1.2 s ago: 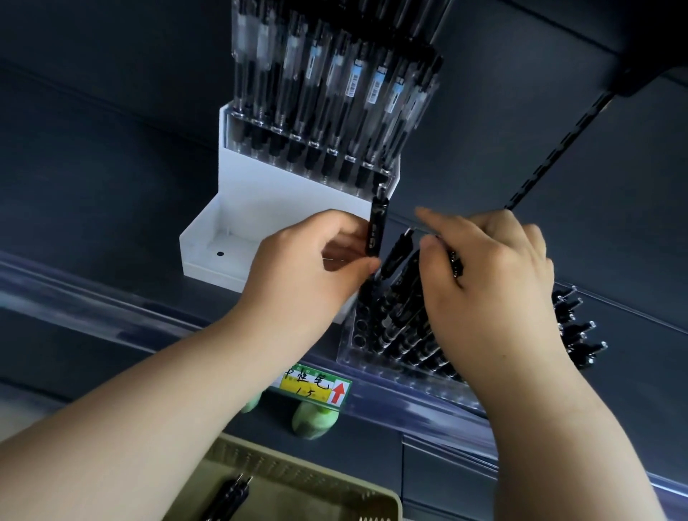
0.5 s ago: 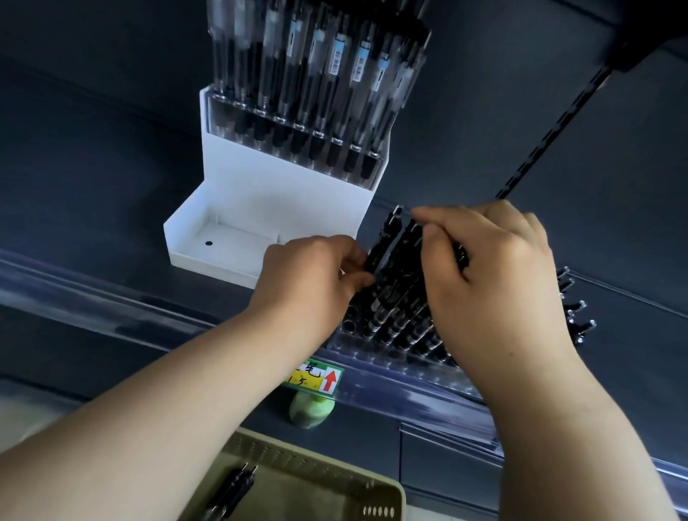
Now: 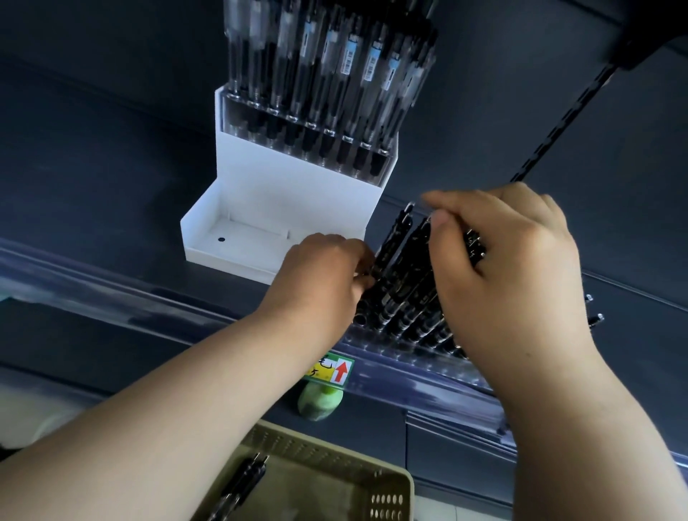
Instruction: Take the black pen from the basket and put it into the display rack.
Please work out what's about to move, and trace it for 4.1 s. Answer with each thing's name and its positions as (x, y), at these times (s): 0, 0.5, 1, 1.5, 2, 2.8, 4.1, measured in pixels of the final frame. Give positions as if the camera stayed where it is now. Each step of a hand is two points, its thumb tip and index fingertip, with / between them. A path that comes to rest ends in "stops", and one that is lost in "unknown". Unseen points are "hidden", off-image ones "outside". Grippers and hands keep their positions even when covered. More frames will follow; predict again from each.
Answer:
black retractable pen: (230, 491) (230, 491) (238, 480) (246, 469) (242, 497) (287, 390) (329, 246)
black retractable pen: (240, 494) (240, 494) (251, 480) (262, 467) (256, 487) (303, 389) (418, 240)
left hand: (370, 268)/(374, 254) (306, 340)/(317, 323) (232, 482)/(241, 476) (200, 492)/(205, 494) (229, 494)/(230, 503) (284, 449)/(282, 429) (341, 240)/(346, 211)
right hand: (450, 209)/(423, 189) (326, 404)/(320, 392) outside (245, 504)/(240, 506) (231, 484)/(241, 495) (284, 422)/(296, 426) (437, 189)/(455, 157)

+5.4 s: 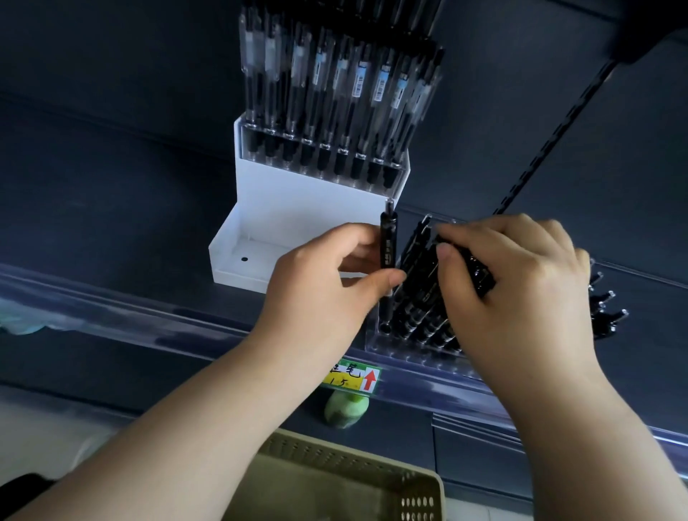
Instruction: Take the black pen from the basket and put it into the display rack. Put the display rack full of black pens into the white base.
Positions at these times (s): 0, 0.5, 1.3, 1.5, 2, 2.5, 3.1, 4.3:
black retractable pen: (387, 265) (416, 285) hidden hidden hidden hidden hidden hidden
clear display rack of black pens: (451, 309) (451, 309) (451, 309) (451, 309) (494, 314) (494, 310) (541, 273) (325, 205)
left hand: (407, 272)/(398, 241) (419, 316)/(413, 291) (395, 334)/(366, 305) (404, 340)/(360, 326) (420, 352)/(376, 335) (427, 331)/(397, 277) (451, 308)/(410, 268) (251, 229)/(234, 195)
right hand: (450, 243)/(439, 227) (490, 254)/(469, 239) (576, 371)/(571, 355) (509, 376)/(524, 377) (496, 372)/(528, 367) (503, 368)/(526, 353) (567, 359)/(566, 331) (343, 263)/(393, 226)

